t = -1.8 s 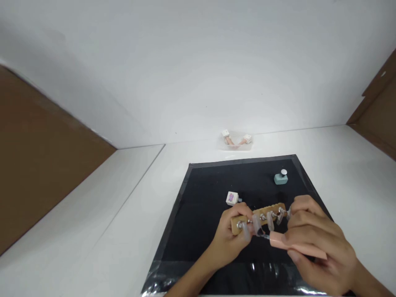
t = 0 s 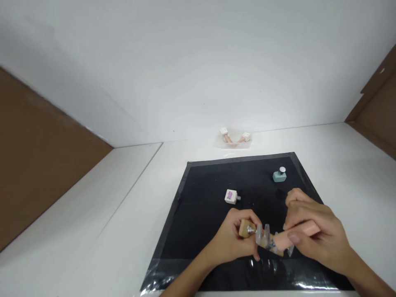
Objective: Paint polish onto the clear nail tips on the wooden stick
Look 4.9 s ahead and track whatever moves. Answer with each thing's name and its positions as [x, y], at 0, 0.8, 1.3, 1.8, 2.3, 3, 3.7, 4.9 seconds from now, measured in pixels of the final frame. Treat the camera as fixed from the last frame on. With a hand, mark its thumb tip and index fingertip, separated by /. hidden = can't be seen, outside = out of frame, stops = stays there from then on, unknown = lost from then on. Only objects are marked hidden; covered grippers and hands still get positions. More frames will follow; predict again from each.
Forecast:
wooden stick with clear nail tips: [264, 240] [264, 246] [264, 246] [263, 245] [262, 244] [263, 244] [262, 240] [262, 231]
pink nail polish brush cap: [295, 234] [296, 221] [293, 218] [287, 223] [291, 227] [290, 224] [296, 219] [298, 247]
left hand: [264, 250]/[256, 237] [262, 254]/[260, 246] [261, 250]/[257, 240] [260, 246]/[255, 236] [257, 244]/[255, 235] [262, 250]/[257, 238] [259, 246]/[259, 244] [259, 237]/[259, 235]
right hand: [282, 226]/[292, 237] [285, 207]/[298, 228] [283, 208]/[290, 224] [281, 222]/[279, 228] [287, 225]/[279, 237] [279, 213]/[290, 233] [281, 213]/[290, 229] [280, 246]/[281, 254]

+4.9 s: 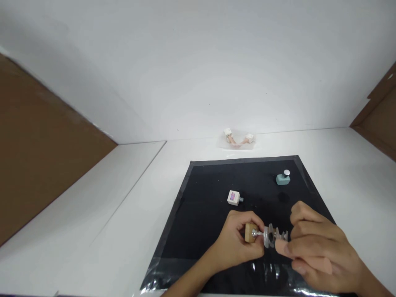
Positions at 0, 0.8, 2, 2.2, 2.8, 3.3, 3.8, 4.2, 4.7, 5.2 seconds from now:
wooden stick with clear nail tips: [264, 236] [263, 236] [263, 243] [263, 243] [265, 246] [264, 243] [267, 252] [271, 259] stops
pink nail polish brush cap: [301, 256] [302, 257] [299, 220] [295, 234] [294, 229] [293, 238] [300, 222] [289, 227] [299, 229] [302, 227]
left hand: [261, 242]/[260, 240] [259, 242]/[261, 241] [258, 248]/[260, 248] [260, 249]/[262, 249] [262, 252]/[265, 252] [262, 249]/[265, 249] [267, 252]/[257, 240] [266, 245]/[261, 242] [262, 238]/[260, 237] [265, 243]/[261, 238]
right hand: [283, 253]/[284, 261] [286, 256]/[290, 262] [287, 212]/[290, 230] [282, 232]/[288, 245] [278, 227]/[287, 243] [282, 242]/[288, 255] [294, 218]/[291, 230] [279, 231]/[280, 235] [293, 240]/[286, 228] [288, 228]/[287, 226]

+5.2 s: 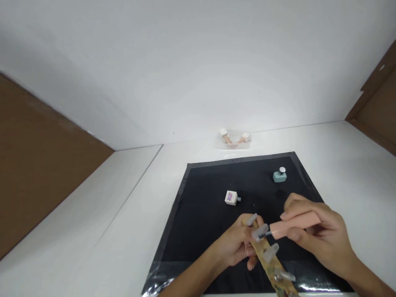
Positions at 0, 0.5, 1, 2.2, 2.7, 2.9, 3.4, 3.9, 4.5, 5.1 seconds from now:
wooden stick with clear nail tips: [267, 259] [261, 251] [256, 251] [255, 252] [255, 253] [256, 257] [261, 267] [270, 266] [286, 257] [287, 247]
pink nail polish brush cap: [294, 224] [288, 225] [292, 218] [290, 218] [284, 228] [291, 213] [295, 216] [298, 208] [302, 199] [303, 202]
left hand: [261, 242]/[258, 237] [257, 226]/[253, 227] [252, 226]/[247, 229] [253, 226]/[246, 230] [253, 228]/[249, 229] [254, 231]/[247, 236] [255, 244]/[253, 243] [262, 249]/[259, 245] [287, 253]/[276, 240] [283, 240]/[276, 222]
right hand: [280, 226]/[280, 224] [276, 231]/[275, 225] [280, 217]/[279, 219] [280, 216]/[279, 218] [273, 232]/[272, 225] [278, 212]/[279, 223] [283, 214]/[287, 234] [286, 202]/[292, 224] [293, 195]/[301, 216] [294, 196]/[299, 216]

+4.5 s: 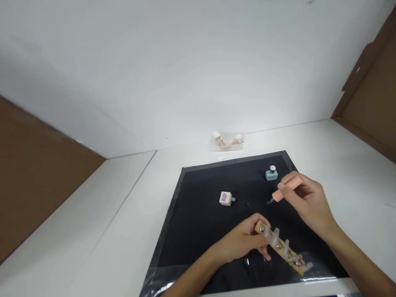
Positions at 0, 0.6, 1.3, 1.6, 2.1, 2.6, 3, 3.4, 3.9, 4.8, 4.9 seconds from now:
wooden stick with clear nail tips: [279, 247] [280, 238] stops
pink nail polish brush cap: [286, 188] [287, 190] [285, 191] [277, 191] [270, 200] [264, 217] [255, 228] [250, 228] [252, 223] [256, 207] [256, 207]
left hand: [276, 240]/[268, 230] [274, 229]/[268, 214] [222, 205]/[226, 195] [229, 207]/[230, 198] [228, 208]/[221, 187] [212, 198]/[223, 187] [212, 198]/[219, 185] [213, 200]/[220, 186] [217, 202]/[220, 188] [217, 207]/[222, 190] [217, 208]/[222, 190]
right hand: [279, 185]/[286, 203] [279, 186]/[284, 203] [276, 187]/[282, 203] [269, 192]/[271, 202] [264, 203]/[261, 200] [264, 223]/[253, 216] [258, 231]/[242, 226] [255, 232]/[236, 225] [255, 228]/[241, 218] [257, 203]/[248, 205] [258, 200]/[248, 204]

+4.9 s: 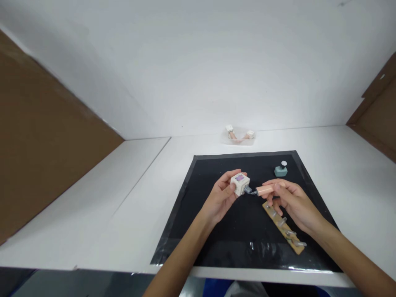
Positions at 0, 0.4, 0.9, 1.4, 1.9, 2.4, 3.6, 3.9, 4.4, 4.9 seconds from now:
pink nail polish brush cap: [269, 189] [268, 188] [276, 184] [283, 194] [276, 199] [275, 203] [269, 194] [271, 193] [280, 187] [297, 186]
white square nail polish bottle: [240, 183] [240, 183] [239, 183] [238, 185] [239, 191] [239, 192] [239, 191] [239, 190] [244, 189] [245, 188]
left hand: [237, 183]/[239, 172] [236, 184]/[238, 172] [238, 183]/[239, 173] [235, 181]/[240, 180] [235, 185]/[239, 189] [243, 188]/[236, 189] [240, 195]/[240, 180] [236, 193]/[238, 179] [250, 192]/[248, 179] [253, 186]/[249, 181]
right hand: [271, 183]/[261, 187] [274, 181]/[264, 186] [282, 175]/[270, 186] [287, 197]/[274, 193] [278, 202]/[265, 198] [275, 204]/[263, 201] [269, 192]/[262, 194] [272, 188]/[264, 193] [285, 178]/[277, 186] [303, 174]/[291, 190]

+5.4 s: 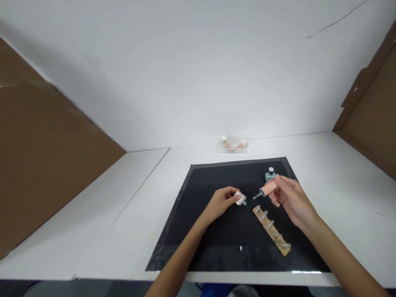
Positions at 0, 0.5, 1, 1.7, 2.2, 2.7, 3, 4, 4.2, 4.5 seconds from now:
wooden stick with clear nail tips: [270, 229] [270, 229] [276, 226] [278, 211] [266, 211] [261, 217] [261, 222] [261, 226] stops
pink nail polish brush cap: [269, 187] [284, 179] [286, 173] [285, 174] [282, 174] [280, 182] [278, 183] [272, 185] stops
left hand: [242, 196]/[241, 193] [250, 228]/[258, 196] [266, 228]/[265, 201] [276, 211]/[268, 194] [269, 200]/[267, 202] [263, 195]/[260, 202] [259, 198]/[260, 204] [256, 202]/[258, 207] stops
right hand: [273, 176]/[266, 190] [289, 169]/[280, 178] [293, 165]/[284, 172] [291, 168]/[292, 191] [286, 167]/[280, 173] [282, 176]/[276, 184] [281, 177]/[274, 185] [266, 192]/[261, 182] [267, 192]/[262, 184] [267, 192]/[262, 187]

